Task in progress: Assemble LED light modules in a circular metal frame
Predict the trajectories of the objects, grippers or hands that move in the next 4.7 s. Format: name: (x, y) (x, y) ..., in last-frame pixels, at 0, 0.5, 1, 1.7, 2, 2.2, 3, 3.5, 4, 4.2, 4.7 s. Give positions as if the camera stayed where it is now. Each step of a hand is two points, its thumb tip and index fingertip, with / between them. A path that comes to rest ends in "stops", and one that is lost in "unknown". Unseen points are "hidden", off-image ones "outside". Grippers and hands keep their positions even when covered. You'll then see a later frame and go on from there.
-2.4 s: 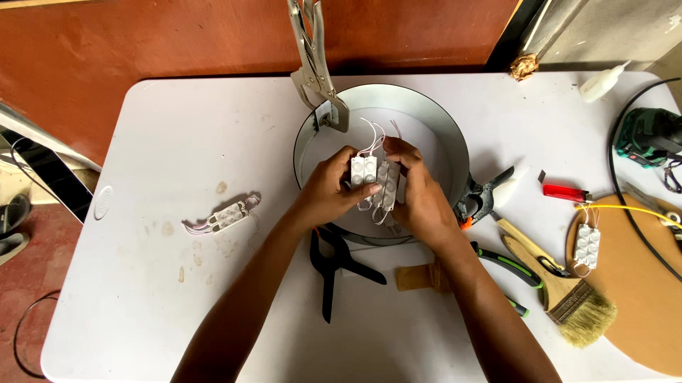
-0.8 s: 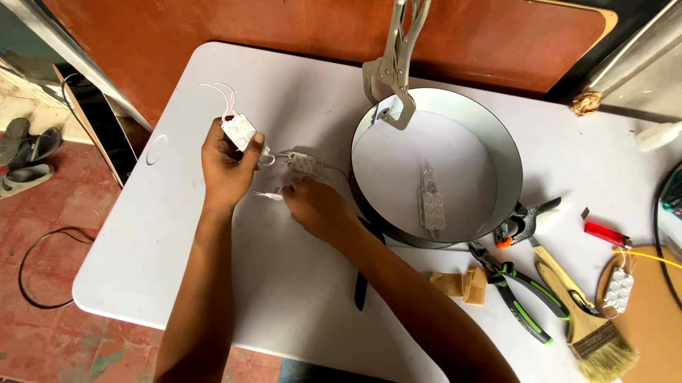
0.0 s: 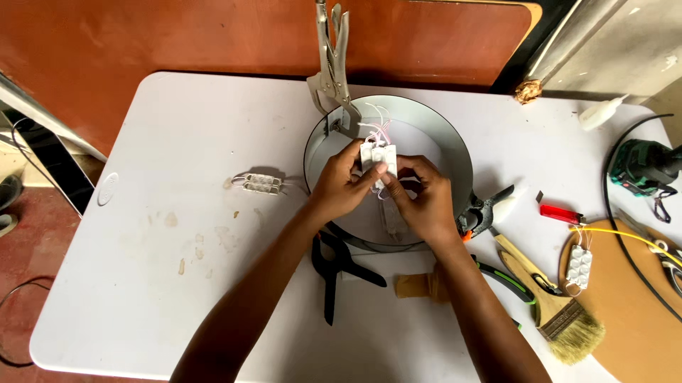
yellow and black utility knife: (525, 263) (525, 263) (525, 263) (525, 263) (525, 263) (525, 263) (519, 246) (472, 194) (394, 169) (369, 180) (406, 203)
white wired LED module pair: (371, 159) (379, 163) (373, 180) (380, 182) (370, 167) (377, 172) (380, 176) (370, 166) (354, 160) (351, 161) (359, 170)
white wired LED module pair: (386, 161) (392, 163) (411, 166) stops
left hand: (382, 166)/(379, 146) (386, 177)/(379, 147) (385, 184)/(383, 158) (385, 188)/(386, 174) (371, 170)/(375, 167) (379, 180)/(379, 173) (376, 172)/(377, 168) (358, 158)/(356, 152) (341, 147)/(342, 151) (344, 149)/(344, 154) (349, 151)/(351, 157)
right hand: (385, 174)/(393, 161) (387, 173)/(388, 163) (423, 166)/(425, 148) (424, 172)/(421, 154) (376, 203)/(374, 191) (438, 218)/(438, 203) (534, 252)/(527, 250) (469, 199)/(459, 191) (392, 168)/(376, 150) (384, 200)/(383, 156) (380, 181)/(374, 157)

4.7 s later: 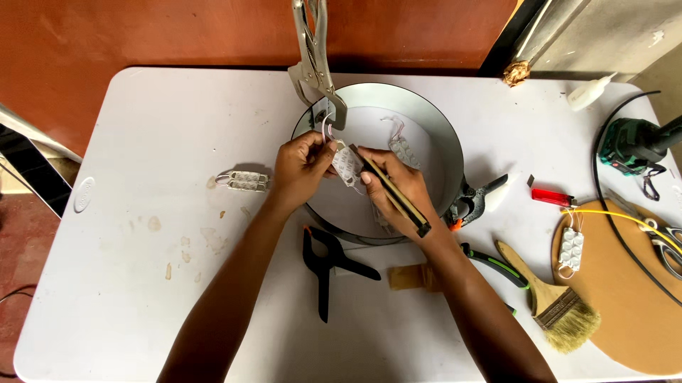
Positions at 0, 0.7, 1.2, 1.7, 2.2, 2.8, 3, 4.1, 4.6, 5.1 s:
yellow and black utility knife: (395, 196) (378, 198) (375, 200) (374, 203) (382, 212) (401, 195) (427, 182) (460, 190) (488, 210) (488, 208)
white wired LED module pair: (345, 163) (342, 166) (341, 167) (341, 169) (338, 161) (362, 182) (354, 178) (356, 160) (346, 160) (350, 170)
left hand: (335, 144)/(337, 149) (334, 145)/(335, 151) (333, 145)/(335, 152) (333, 147)/(334, 152) (325, 140)/(327, 145) (358, 165)/(356, 166) (327, 142)/(330, 148) (364, 164)/(370, 165) (355, 156)/(371, 150) (365, 166)/(366, 168)
right hand: (367, 173)/(360, 148) (354, 178)/(345, 161) (350, 179)/(344, 164) (349, 181)/(345, 170) (353, 194)/(348, 178) (370, 178)/(367, 164) (391, 156)/(395, 150) (436, 162)/(443, 154) (498, 215)/(494, 187) (403, 167)/(406, 151)

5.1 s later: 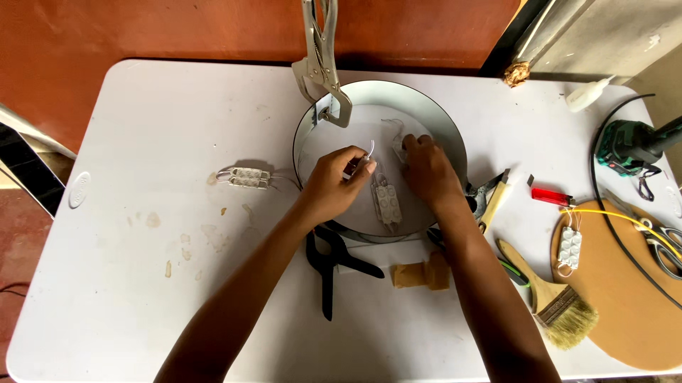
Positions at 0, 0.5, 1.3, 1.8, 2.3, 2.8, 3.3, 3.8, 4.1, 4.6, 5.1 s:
yellow and black utility knife: (493, 202) (493, 202) (496, 216) (452, 188) (445, 211) (446, 217) (442, 214) (437, 217) (434, 220) (445, 221) (438, 222)
white wired LED module pair: (355, 167) (355, 171) hidden hidden (361, 205) stops
white wired LED module pair: (401, 149) (390, 178) (377, 163) (386, 162) (379, 180) (386, 179) (388, 183) (387, 183) (385, 183) (379, 168) (394, 184)
left hand: (371, 164)/(371, 166) (381, 174)/(360, 170) (367, 176)/(352, 183) (375, 166)/(361, 134) (363, 166)/(360, 165) (364, 167)/(360, 171) (373, 173)/(368, 180) (371, 175)/(365, 182) (368, 170)/(362, 177) (351, 154)/(347, 165) (367, 168)/(362, 172)
right hand: (405, 165)/(408, 149) (387, 194)/(385, 155) (493, 197)/(498, 191) (462, 193)/(465, 160) (427, 192)/(417, 184) (400, 189)/(402, 185) (393, 189)/(392, 188) (388, 188)/(389, 187) (385, 189)/(386, 189) (404, 188)/(404, 192) (401, 183)/(400, 172)

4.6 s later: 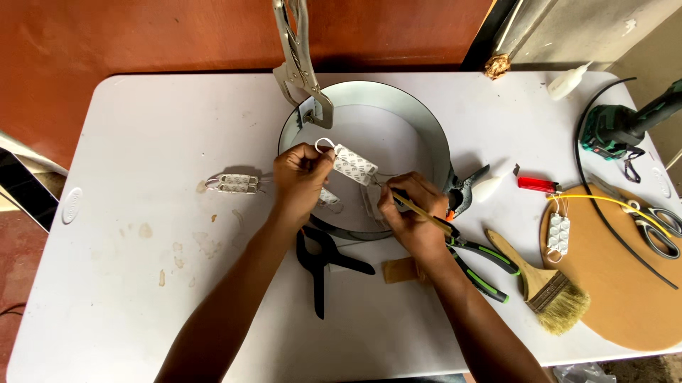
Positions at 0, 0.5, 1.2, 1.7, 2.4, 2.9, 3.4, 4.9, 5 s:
yellow and black utility knife: (422, 214) (416, 214) (490, 189) (491, 186) (494, 191) (438, 214) (481, 197) (492, 218) (492, 218)
white wired LED module pair: (328, 198) (328, 198) (332, 199) (334, 200) (341, 179) (357, 186) (343, 172) (357, 187) (359, 186)
white wired LED module pair: (354, 165) (368, 180) (399, 171) (397, 169) (403, 168) (382, 186) (363, 169) (378, 188) (379, 187)
left hand: (333, 155)/(329, 166) (349, 168)/(345, 172) (364, 191)/(365, 174) (325, 195)/(334, 187) (336, 153)/(345, 160) (371, 185)/(374, 176) (361, 168)/(357, 171) (369, 179)/(375, 183) (369, 179)/(378, 182)
right hand: (384, 185)/(384, 188) (380, 180)/(379, 169) (442, 156)/(458, 146) (430, 162)/(449, 150) (448, 157)/(457, 154) (376, 195)/(387, 177) (454, 165)/(466, 157) (376, 196)/(380, 177) (378, 194)/(384, 175)

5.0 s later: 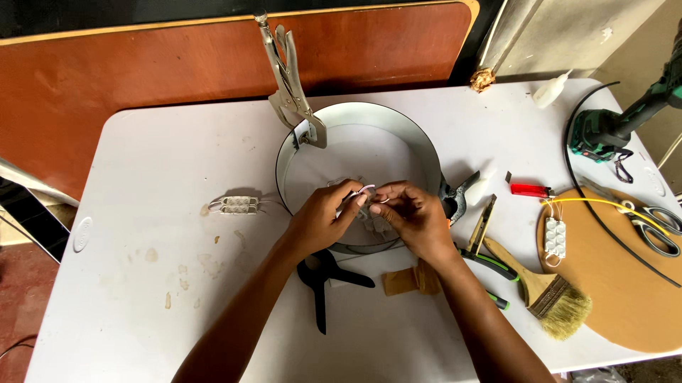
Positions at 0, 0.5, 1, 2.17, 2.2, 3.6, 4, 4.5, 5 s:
white wired LED module pair: (347, 202) (346, 200) (362, 200) (360, 200) (360, 200) (348, 216) (345, 216) (347, 220) (333, 211)
white wired LED module pair: (373, 202) (375, 195) (400, 218) (448, 168) (448, 168) (431, 189) (419, 176) (389, 207) (386, 199)
left hand: (362, 195)/(371, 197) (360, 195)/(375, 191) (367, 200)/(370, 198) (361, 202)/(365, 202) (362, 202)/(365, 201) (375, 222)/(372, 205) (370, 218)/(362, 210) (361, 203)/(357, 217) (358, 197)/(362, 188)
right hand: (373, 209)/(377, 190) (387, 194)/(389, 185) (414, 191)/(397, 186) (453, 174)/(439, 151) (462, 173)/(448, 146) (458, 182)/(468, 162) (454, 174)/(465, 165) (445, 172)/(466, 147) (376, 209)/(382, 192)

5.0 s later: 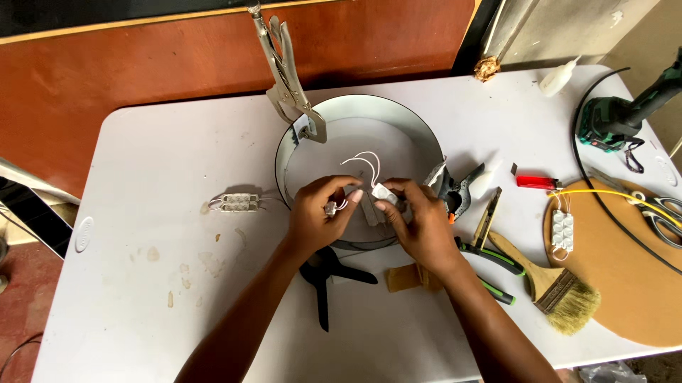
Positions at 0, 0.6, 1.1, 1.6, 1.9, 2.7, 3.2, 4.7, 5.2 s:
yellow and black utility knife: (487, 219) (487, 219) (487, 219) (487, 219) (487, 219) (487, 219) (487, 219) (428, 213) (397, 216)
white wired LED module pair: (332, 207) (319, 190) (314, 187) (325, 194) (322, 185) (327, 182) (333, 183) hidden hidden
white wired LED module pair: (386, 195) (363, 192) (423, 157) (453, 161) (425, 143) (382, 142) (396, 142) stops
white wired LED module pair: (373, 212) (373, 212) (373, 212) (373, 212) (373, 212) (373, 212) (368, 181) (358, 179) (360, 196)
left hand: (358, 192)/(361, 184) (342, 177)/(345, 184) (319, 169)/(339, 170) (312, 170)/(333, 165) (333, 179)/(345, 182) (341, 177)/(342, 172) (350, 174)/(334, 160) (342, 174)/(342, 163) (346, 177)/(347, 186)
right hand: (377, 205)/(383, 187) (376, 206)/(375, 198) (396, 170)/(397, 165) (443, 164)/(439, 164) (405, 153)/(407, 152) (381, 170)/(379, 154) (358, 190)/(359, 172) (401, 183)/(383, 183) (367, 195)/(362, 188)

